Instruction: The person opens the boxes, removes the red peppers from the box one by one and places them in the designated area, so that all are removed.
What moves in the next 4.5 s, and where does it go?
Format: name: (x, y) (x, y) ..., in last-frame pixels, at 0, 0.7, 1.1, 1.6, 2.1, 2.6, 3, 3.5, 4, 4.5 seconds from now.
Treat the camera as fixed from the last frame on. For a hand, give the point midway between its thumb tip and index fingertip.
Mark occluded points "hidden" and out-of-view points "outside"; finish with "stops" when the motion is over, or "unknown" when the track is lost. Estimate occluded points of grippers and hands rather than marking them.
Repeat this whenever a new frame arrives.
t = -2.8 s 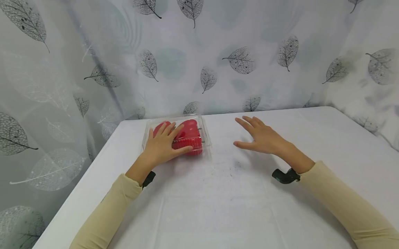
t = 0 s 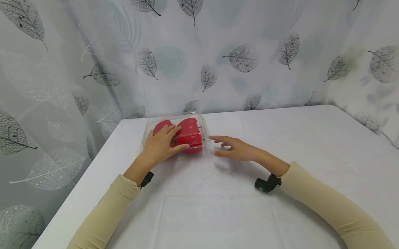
left hand: (185, 137) (185, 138) (185, 138) (184, 139) (180, 140) (181, 142) (178, 142) (174, 143) (172, 142) (168, 142)

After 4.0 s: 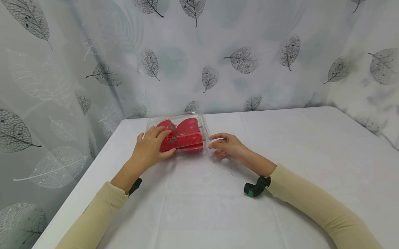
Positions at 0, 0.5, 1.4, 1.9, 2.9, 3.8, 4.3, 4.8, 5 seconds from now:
left hand: (173, 141) (169, 141) (166, 141) (163, 142) (160, 142) (159, 142) (156, 142) stops

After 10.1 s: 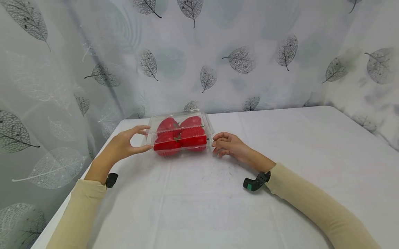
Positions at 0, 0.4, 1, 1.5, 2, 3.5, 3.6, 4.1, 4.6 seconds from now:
right hand: (216, 142) (216, 142) (216, 141) (215, 141) (215, 141) (217, 133) (217, 133) (215, 133) (212, 135)

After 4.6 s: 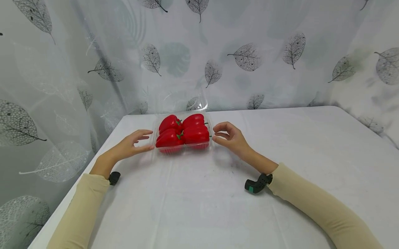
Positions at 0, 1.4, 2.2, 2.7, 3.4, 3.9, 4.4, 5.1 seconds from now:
right hand: (216, 133) (205, 131) (199, 131) (196, 133) (195, 132) (195, 132) (195, 132) (196, 129)

